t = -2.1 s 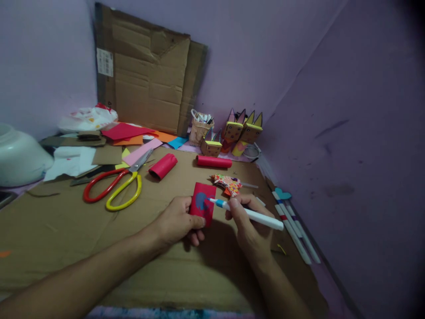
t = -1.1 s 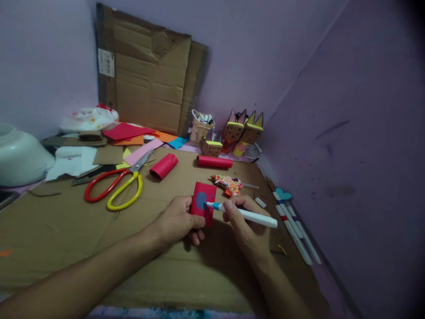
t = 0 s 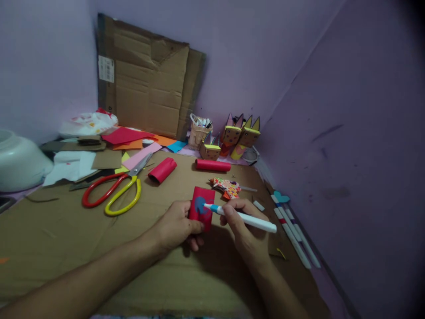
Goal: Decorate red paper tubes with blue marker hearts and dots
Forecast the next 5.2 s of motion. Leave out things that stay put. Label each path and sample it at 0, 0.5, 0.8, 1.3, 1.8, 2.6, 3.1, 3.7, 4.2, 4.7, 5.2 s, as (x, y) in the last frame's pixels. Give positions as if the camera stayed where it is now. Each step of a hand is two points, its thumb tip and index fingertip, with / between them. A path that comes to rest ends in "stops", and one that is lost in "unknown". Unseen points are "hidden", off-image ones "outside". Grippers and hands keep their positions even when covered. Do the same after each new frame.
white marker with blue tip: (240, 216) (242, 213) (233, 215) (244, 210) (243, 217) (237, 204) (231, 210) (227, 209) stops
right hand: (224, 206)/(222, 215) (228, 201)/(225, 212) (223, 201)/(221, 215) (234, 204)/(231, 208) (235, 208)/(230, 218) (229, 195)/(225, 201) (220, 201)/(217, 209) (216, 202)/(214, 208) stops

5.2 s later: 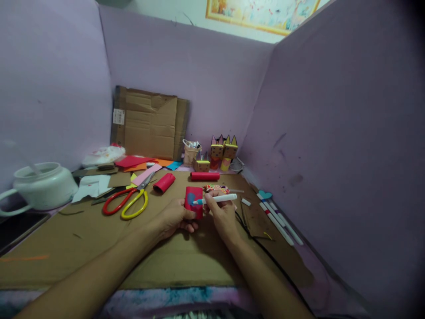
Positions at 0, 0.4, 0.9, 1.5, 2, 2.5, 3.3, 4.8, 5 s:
white marker with blue tip: (215, 199) (216, 199) (219, 199) (218, 199) (220, 199) (220, 199) (224, 198) (216, 204) (214, 205)
right hand: (206, 194)/(206, 202) (205, 195)/(206, 202) (210, 193)/(209, 202) (208, 193)/(207, 200) (210, 192)/(209, 199) (209, 193)/(209, 201) (215, 190)/(213, 196) (205, 199)/(204, 205) (204, 200)/(203, 207)

